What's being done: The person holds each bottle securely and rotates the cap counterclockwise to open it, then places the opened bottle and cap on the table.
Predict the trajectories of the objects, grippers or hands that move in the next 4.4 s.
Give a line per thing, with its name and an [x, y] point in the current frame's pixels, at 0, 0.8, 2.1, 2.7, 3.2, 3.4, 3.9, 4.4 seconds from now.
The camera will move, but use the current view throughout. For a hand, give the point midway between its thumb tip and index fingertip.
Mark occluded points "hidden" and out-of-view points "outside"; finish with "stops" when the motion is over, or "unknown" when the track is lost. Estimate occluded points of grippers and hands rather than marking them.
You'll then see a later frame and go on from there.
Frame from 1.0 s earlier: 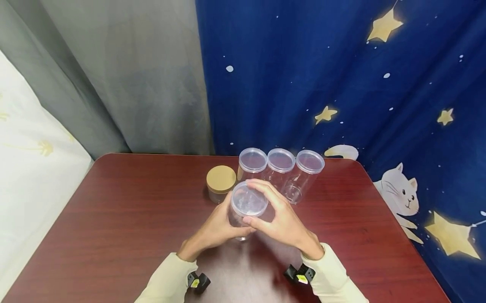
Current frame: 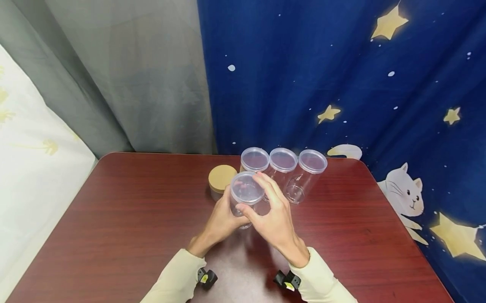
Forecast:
tall clear plastic jar: [245, 208] [247, 211] [248, 210] [249, 211] [249, 212] [249, 213] [250, 215] [249, 217]
clear plastic lid: [248, 188] [250, 190] [253, 188] [254, 189] [254, 192] [253, 193] [255, 194] [254, 197]
left hand: [243, 200] [247, 201] [245, 199] [248, 202] [249, 205] stops

